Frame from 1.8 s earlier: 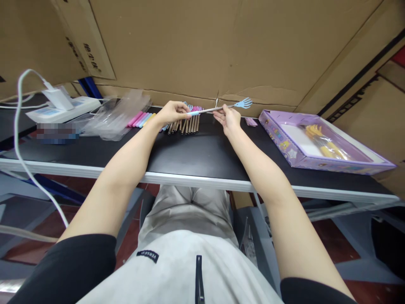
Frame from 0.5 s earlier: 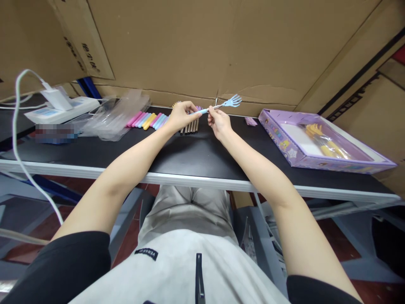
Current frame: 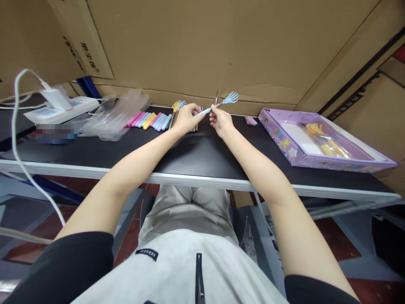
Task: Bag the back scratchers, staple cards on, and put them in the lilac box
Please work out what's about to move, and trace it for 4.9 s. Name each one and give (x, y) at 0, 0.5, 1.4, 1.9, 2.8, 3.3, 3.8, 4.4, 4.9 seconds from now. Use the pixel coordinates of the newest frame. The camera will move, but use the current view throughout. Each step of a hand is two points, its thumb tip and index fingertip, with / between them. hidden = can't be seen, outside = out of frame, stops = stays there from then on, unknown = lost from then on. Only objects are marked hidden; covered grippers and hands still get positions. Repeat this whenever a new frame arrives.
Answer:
blue telescopic back scratcher: (216, 106) (218, 106) (218, 115) (213, 122) (214, 121) (214, 121) (215, 123) (219, 122) (217, 115)
left hand: (204, 114)/(199, 114) (208, 113)/(202, 115) (211, 136)/(217, 126) (214, 135)/(216, 127) (200, 130)/(201, 125) (200, 131)/(201, 125) (204, 128)/(204, 130) (202, 123)/(202, 122) (196, 120)/(196, 120)
right hand: (207, 101)/(211, 110) (213, 97)/(220, 108) (217, 114)/(218, 116) (213, 122)/(215, 122) (221, 126)/(221, 123) (219, 126)/(221, 124) (212, 126)/(207, 124) (217, 125)/(214, 122) (214, 118)/(210, 117)

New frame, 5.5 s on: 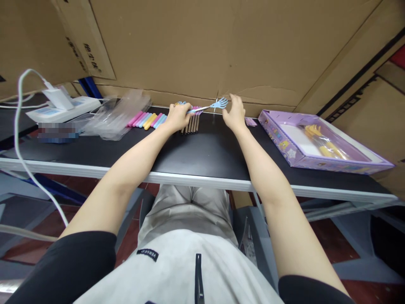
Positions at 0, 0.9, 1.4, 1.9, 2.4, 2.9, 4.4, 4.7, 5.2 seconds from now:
blue telescopic back scratcher: (204, 108) (209, 108) (209, 107) (212, 100) (212, 98) (211, 95) (216, 99) (214, 101) (208, 106)
right hand: (223, 108)/(224, 95) (208, 99)/(212, 106) (210, 100)/(217, 105) (253, 96)/(253, 97) (247, 80)/(246, 96) (233, 79)/(234, 94) (258, 88)/(257, 98) (261, 97)/(261, 101) (217, 90)/(216, 106)

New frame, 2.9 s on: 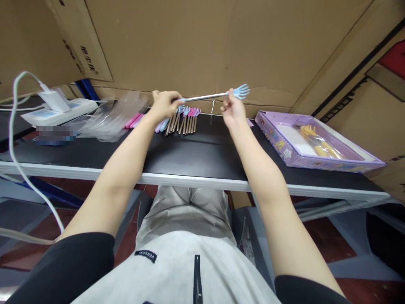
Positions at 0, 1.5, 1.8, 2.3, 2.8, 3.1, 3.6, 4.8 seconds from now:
blue telescopic back scratcher: (208, 96) (213, 100) (211, 102) (206, 107) (203, 113) (217, 119) hidden (220, 126)
left hand: (183, 101)/(182, 104) (172, 103)/(173, 105) (168, 103)/(170, 105) (193, 110)/(194, 113) (200, 116)/(197, 121) (202, 123)/(200, 126) (203, 130)/(203, 132) (202, 130)/(202, 134)
right hand: (230, 81)/(231, 96) (254, 89)/(253, 99) (258, 98)/(257, 102) (214, 92)/(213, 108) (197, 108)/(203, 117) (214, 115)/(213, 119) unknown

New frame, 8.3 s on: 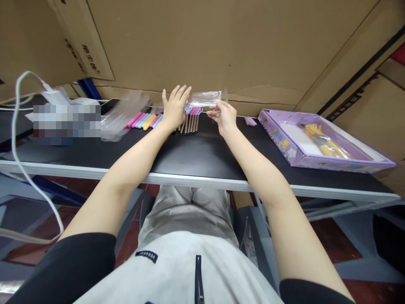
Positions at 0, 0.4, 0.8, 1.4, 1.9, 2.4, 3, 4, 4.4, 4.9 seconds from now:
blue telescopic back scratcher: (222, 125) (222, 125) (222, 125) (222, 125) (222, 125) (222, 125) (223, 125) (216, 119) (214, 120) (192, 121)
clear plastic bag: (201, 100) (192, 109) (189, 112) (191, 116) (179, 116) (177, 118) (173, 118) (166, 119) (167, 119) (172, 119)
left hand: (193, 110)/(193, 88) (182, 107)/(179, 97) (177, 111)/(178, 99) (176, 118)/(182, 96) (193, 116)/(199, 114) (195, 122)/(198, 123) (184, 118)/(189, 119) (180, 120)/(188, 117) (182, 119)/(186, 117) (186, 121)/(192, 120)
right hand: (217, 97)/(213, 97) (208, 116)/(209, 113) (209, 118)/(209, 116) (207, 121)/(208, 119) (196, 120)/(201, 121) (197, 117)/(204, 124) (222, 131)/(225, 127) (230, 120)/(234, 118) (228, 121)/(232, 119) (211, 125)/(211, 122)

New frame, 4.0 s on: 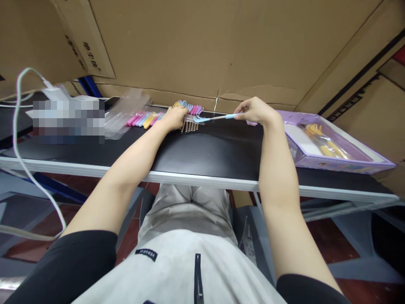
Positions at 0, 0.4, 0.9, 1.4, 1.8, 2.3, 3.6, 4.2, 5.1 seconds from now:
blue telescopic back scratcher: (216, 118) (215, 119) (193, 120) (187, 118) (184, 117) (183, 118) (208, 127) (208, 128) (204, 131)
clear plastic bag: (167, 118) (167, 118) (172, 118) (176, 118) (178, 117) (180, 117) (208, 129) (208, 131) (204, 133)
left hand: (180, 119)/(188, 116) (182, 118)/(187, 116) (187, 120)/(192, 119) (188, 120)/(195, 120) (191, 120)/(197, 121) (193, 122)/(197, 122) (207, 136)/(211, 132) (200, 133)/(212, 132) (200, 131)/(208, 134)
right hand: (231, 119)/(235, 117) (228, 120)/(233, 118) (211, 124)/(212, 121) (206, 123)/(208, 120) (201, 123)/(205, 123) (199, 125)/(207, 125) (206, 139)/(212, 139) (225, 131)/(225, 128) (230, 121)/(232, 118)

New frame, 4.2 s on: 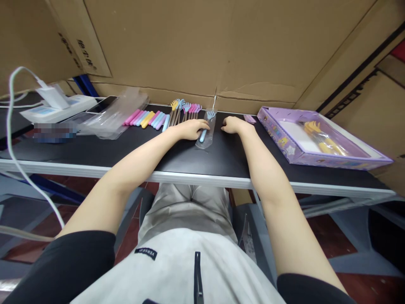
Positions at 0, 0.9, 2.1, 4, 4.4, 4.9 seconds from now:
blue telescopic back scratcher: (206, 127) (203, 129) (194, 134) (174, 137) stops
clear plastic bag: (206, 129) (203, 131) (196, 133) (182, 134) stops
left hand: (199, 131)/(210, 130) (199, 130)/(206, 132) (197, 130)/(200, 132) (218, 129)/(219, 119) stops
right hand: (223, 129)/(223, 126) (228, 119)/(231, 116) (228, 117)/(228, 117) (246, 118)/(256, 118) stops

